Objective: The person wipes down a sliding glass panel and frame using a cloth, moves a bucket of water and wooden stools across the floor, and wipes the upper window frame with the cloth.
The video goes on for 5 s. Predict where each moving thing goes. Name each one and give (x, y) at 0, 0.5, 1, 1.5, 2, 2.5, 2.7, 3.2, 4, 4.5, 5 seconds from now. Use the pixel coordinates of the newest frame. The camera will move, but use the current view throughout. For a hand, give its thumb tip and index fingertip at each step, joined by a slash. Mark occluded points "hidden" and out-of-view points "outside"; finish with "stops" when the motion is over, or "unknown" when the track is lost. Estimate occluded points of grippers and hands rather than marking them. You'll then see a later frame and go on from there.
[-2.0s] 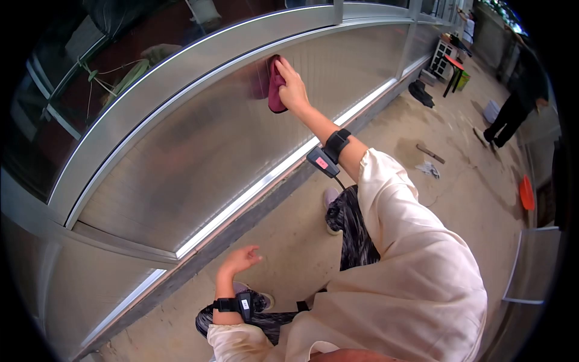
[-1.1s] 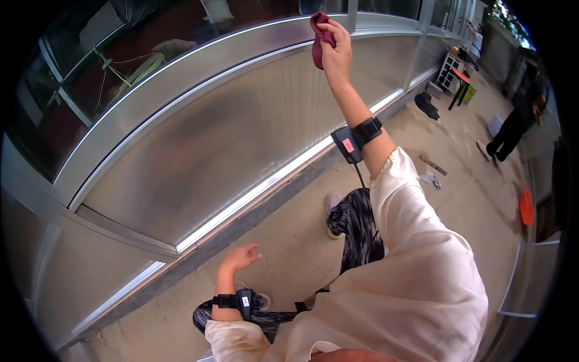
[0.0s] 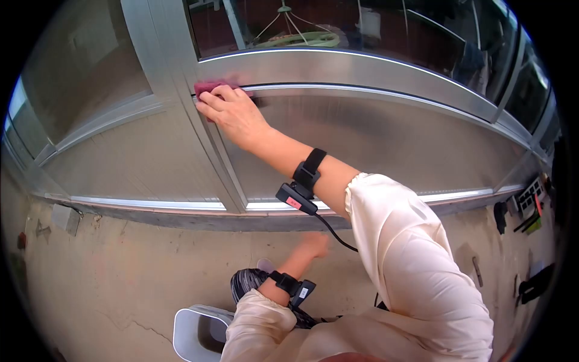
maroon cloth with black trim: (214, 90) (330, 81) (488, 141) (471, 129) (344, 139) (349, 230) (344, 232) (350, 250) (346, 210) (347, 209) (397, 211)
left hand: (325, 250)/(321, 243) (319, 252)/(318, 239) (327, 253)/(325, 242) (335, 252)/(333, 241) (325, 222)/(321, 207) (338, 220)/(341, 217) (340, 224)/(340, 220) (349, 244)/(349, 243) (337, 263)/(332, 256) (320, 255)/(316, 257) (329, 254)/(322, 251)
right hand: (217, 117)/(204, 106) (337, 112)/(323, 102) (490, 137)/(493, 126) (472, 128)/(481, 119) (348, 140)/(351, 114) (362, 216)/(356, 208) (361, 226)/(368, 215) (361, 238)/(351, 239) (346, 205)/(352, 202) (347, 210)/(351, 203) (398, 208)/(403, 204)

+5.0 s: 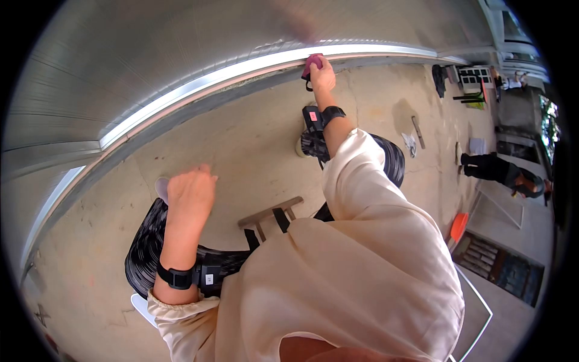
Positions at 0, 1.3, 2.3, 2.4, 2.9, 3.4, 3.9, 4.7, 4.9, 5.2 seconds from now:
maroon cloth with black trim: (312, 66) (144, 126) (137, 171) (130, 171) (104, 159) (193, 99) (302, 60) (254, 78) (204, 113) (219, 128)
left hand: (213, 180)/(203, 179) (125, 198)/(124, 193) (159, 171)/(148, 164) (156, 174)/(146, 168) (141, 170)/(131, 167) (191, 178)/(182, 157) (214, 160)/(211, 135) (212, 161)/(209, 136) (188, 159)/(183, 134) (170, 153)/(158, 130)
right hand: (313, 63)/(320, 57) (143, 132)/(145, 124) (160, 149)/(147, 149) (145, 154)/(138, 147) (115, 158)/(100, 157) (205, 106)/(190, 96) (308, 69)/(299, 58) (256, 92)/(253, 74) (209, 119)/(204, 102) (251, 118)/(220, 115)

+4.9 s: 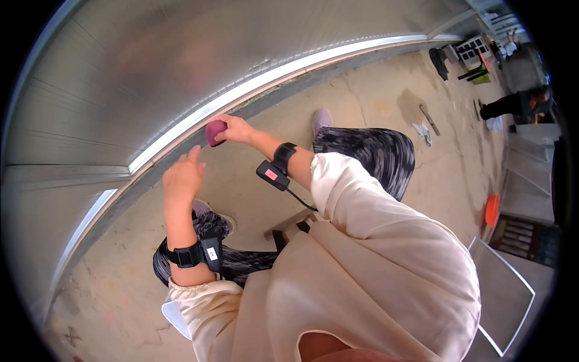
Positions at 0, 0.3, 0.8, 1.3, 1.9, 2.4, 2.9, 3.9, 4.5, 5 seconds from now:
maroon cloth with black trim: (215, 132) (221, 135) (216, 154) (218, 143) (249, 150) (259, 139) (283, 108) (330, 64) (265, 92) (238, 121)
left hand: (203, 168)/(197, 149) (185, 161)/(174, 145) (199, 151)/(196, 142) (202, 154)/(196, 128) (225, 135)/(223, 133) (257, 148)/(247, 136) (247, 149)/(223, 129) (243, 147)/(229, 126) (239, 151)/(222, 128) (215, 143)/(197, 128)
right hand: (220, 136)/(214, 123) (243, 122)/(220, 125) (244, 145)/(232, 131) (238, 133)/(231, 124) (248, 131)/(246, 127) (268, 112)/(254, 114) (287, 93)/(289, 91) (336, 53)/(338, 54) (272, 80)/(278, 79) (239, 102)/(229, 107)

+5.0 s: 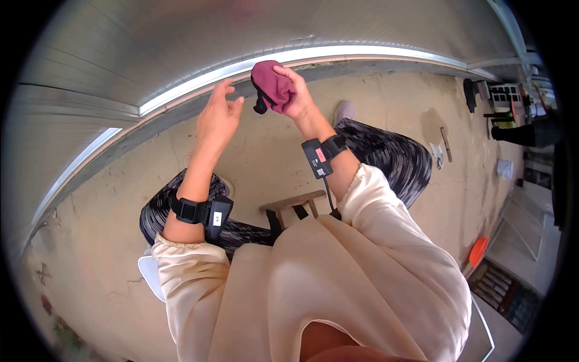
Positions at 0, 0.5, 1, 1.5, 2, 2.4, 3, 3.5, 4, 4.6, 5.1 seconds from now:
maroon cloth with black trim: (271, 86) (246, 104) (246, 103) (315, 174) (292, 216) (302, 196) (297, 176) (292, 172) (301, 157) (310, 136) (285, 133)
left hand: (242, 101)/(227, 81) (223, 92)/(221, 94) (233, 108)/(232, 78) (278, 155)/(281, 144) (268, 204)/(259, 192) (235, 177)/(279, 180) (269, 187)/(266, 178) (251, 182)/(247, 169) (237, 174)/(238, 154) (250, 145)/(249, 132) (276, 130)/(278, 118)
right hand: (277, 67)/(265, 69) (258, 74)/(242, 76) (233, 77)/(233, 62) (345, 202)/(352, 179) (345, 191)/(340, 175) (343, 149)/(328, 147) (338, 166)/(334, 145) (337, 168)/(328, 148) (356, 145)/(355, 133) (359, 108)/(358, 97) (320, 118)/(296, 113)

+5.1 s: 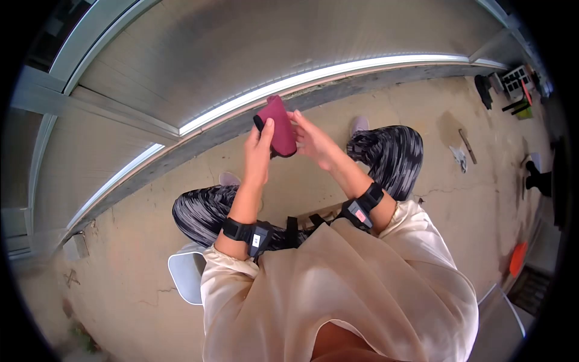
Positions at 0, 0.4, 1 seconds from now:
maroon cloth with black trim: (278, 127) (293, 137) outside
left hand: (267, 122)/(273, 118) (286, 147)/(280, 141) (235, 137)/(232, 128)
right hand: (300, 112)/(287, 114) (293, 126)/(286, 130) outside

